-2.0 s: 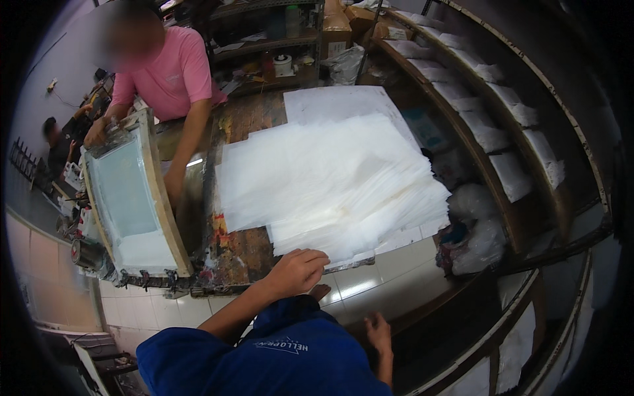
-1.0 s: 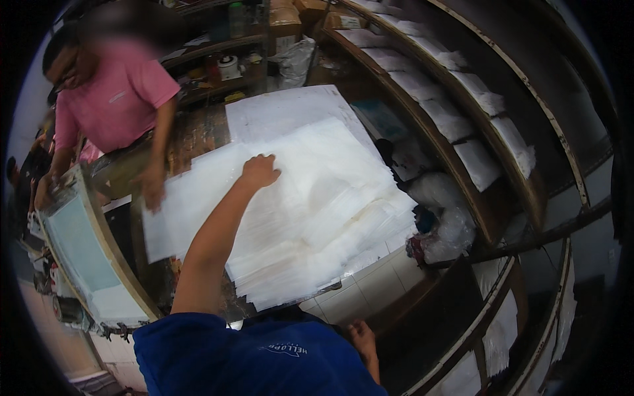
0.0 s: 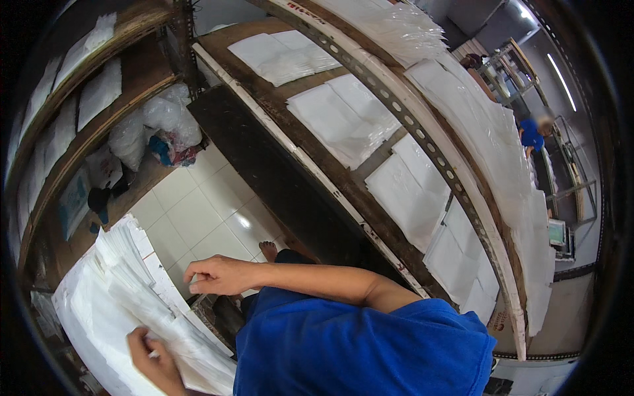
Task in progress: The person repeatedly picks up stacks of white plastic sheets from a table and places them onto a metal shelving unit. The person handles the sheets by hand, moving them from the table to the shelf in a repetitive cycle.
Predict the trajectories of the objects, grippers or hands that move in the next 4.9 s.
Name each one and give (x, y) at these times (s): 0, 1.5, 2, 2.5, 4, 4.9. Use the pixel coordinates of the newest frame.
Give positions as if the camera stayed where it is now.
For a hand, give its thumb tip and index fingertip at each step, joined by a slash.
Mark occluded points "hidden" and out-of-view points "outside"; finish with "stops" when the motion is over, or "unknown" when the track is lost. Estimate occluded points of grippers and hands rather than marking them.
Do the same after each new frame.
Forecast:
white plastic sheet: (114, 315) (357, 113) (356, 110) hidden (322, 98) hidden
white plastic sheet: hidden hidden hidden hidden (108, 353) (293, 97)
left hand: (147, 340)/(140, 330) (383, 224)/(382, 219) (385, 214)/(385, 209) (326, 204)/(322, 198) (131, 359)/(123, 356) (220, 269)/(210, 258)
right hand: (195, 290)/(191, 283) (400, 116)/(405, 113) (399, 112)/(403, 109) (316, 86)/(314, 79) (171, 277)/(149, 260) (346, 109)/(346, 104)

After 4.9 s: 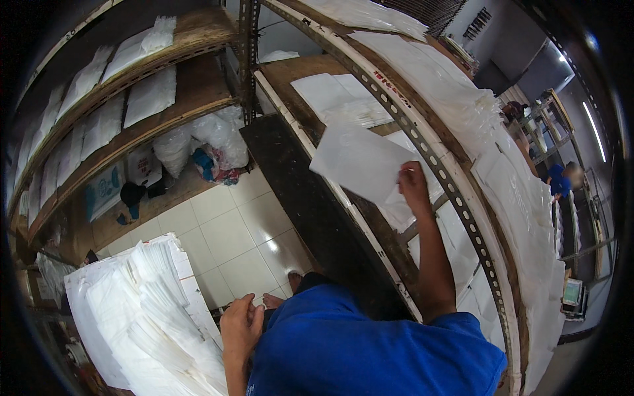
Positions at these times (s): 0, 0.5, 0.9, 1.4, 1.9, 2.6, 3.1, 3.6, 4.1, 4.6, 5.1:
white plastic sheet: (359, 161) (395, 169) (390, 172) stops
left hand: (261, 309)/(252, 298) (263, 310)/(254, 299) (272, 309)/(264, 303) (255, 319)/(245, 318) (240, 333)/(232, 333) (228, 315)/(218, 313) (216, 297)/(209, 287) (224, 306)/(215, 299) (211, 324)/(204, 318) (180, 366)/(171, 364) (147, 387)/(148, 392)
right hand: (401, 173)/(401, 167) (423, 187)/(423, 186) (435, 176)/(437, 174) (274, 210)/(276, 211) (281, 254)/(281, 250) (275, 250)/(274, 247) (289, 257)/(291, 256) (293, 254)/(294, 252) (276, 246)/(278, 245) (248, 236)/(253, 235) (270, 242)/(271, 240)

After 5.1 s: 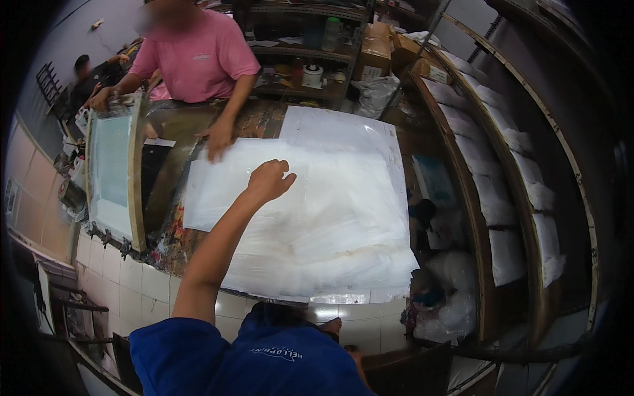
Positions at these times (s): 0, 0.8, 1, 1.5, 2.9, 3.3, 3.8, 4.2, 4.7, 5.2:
white plastic sheet: (295, 173) (317, 187) (313, 179) (405, 258) outside outside hidden hidden hidden hidden
white plastic sheet: hidden hidden hidden hidden hidden hidden (250, 163) (250, 163) (327, 167) (425, 219)
left hand: (292, 178)/(285, 171) (293, 165)/(288, 160) (299, 152)/(296, 146) (388, 298)/(389, 296) (392, 337)/(394, 334) (401, 341)/(400, 335) (411, 300)/(410, 291) (330, 180)/(321, 174) (337, 178)/(338, 175) (411, 263)/(410, 257)
right hand: (345, 347)/(345, 347) (341, 346)/(340, 347) (344, 349)/(343, 349) (398, 340)/(413, 327) outside outside (498, 344)/(498, 341) (475, 288)/(474, 287) (441, 308)/(442, 305) (412, 262)/(410, 247)

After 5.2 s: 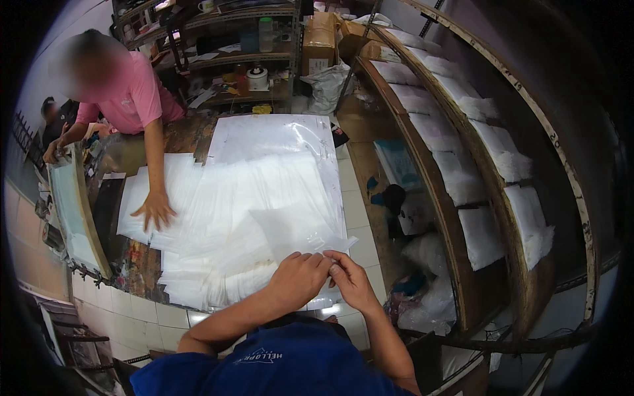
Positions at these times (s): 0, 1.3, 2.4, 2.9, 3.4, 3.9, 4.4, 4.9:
white plastic sheet: (297, 230) (425, 302) outside outside hidden hidden hidden hidden
white plastic sheet: hidden hidden hidden hidden hidden (178, 185) (178, 185) (223, 189)
left hand: (327, 271)/(325, 264) (385, 269)/(397, 267) (397, 285)/(398, 292) (401, 298)/(401, 303) (410, 297)/(408, 298) (366, 248)/(364, 243) (255, 170)/(247, 170) (216, 177)/(215, 179)
right hand: (334, 268)/(332, 251) (432, 327)/(429, 327) outside outside (451, 314)/(451, 312) (378, 277)/(378, 273) (386, 260)/(387, 258) (404, 266)/(405, 265)

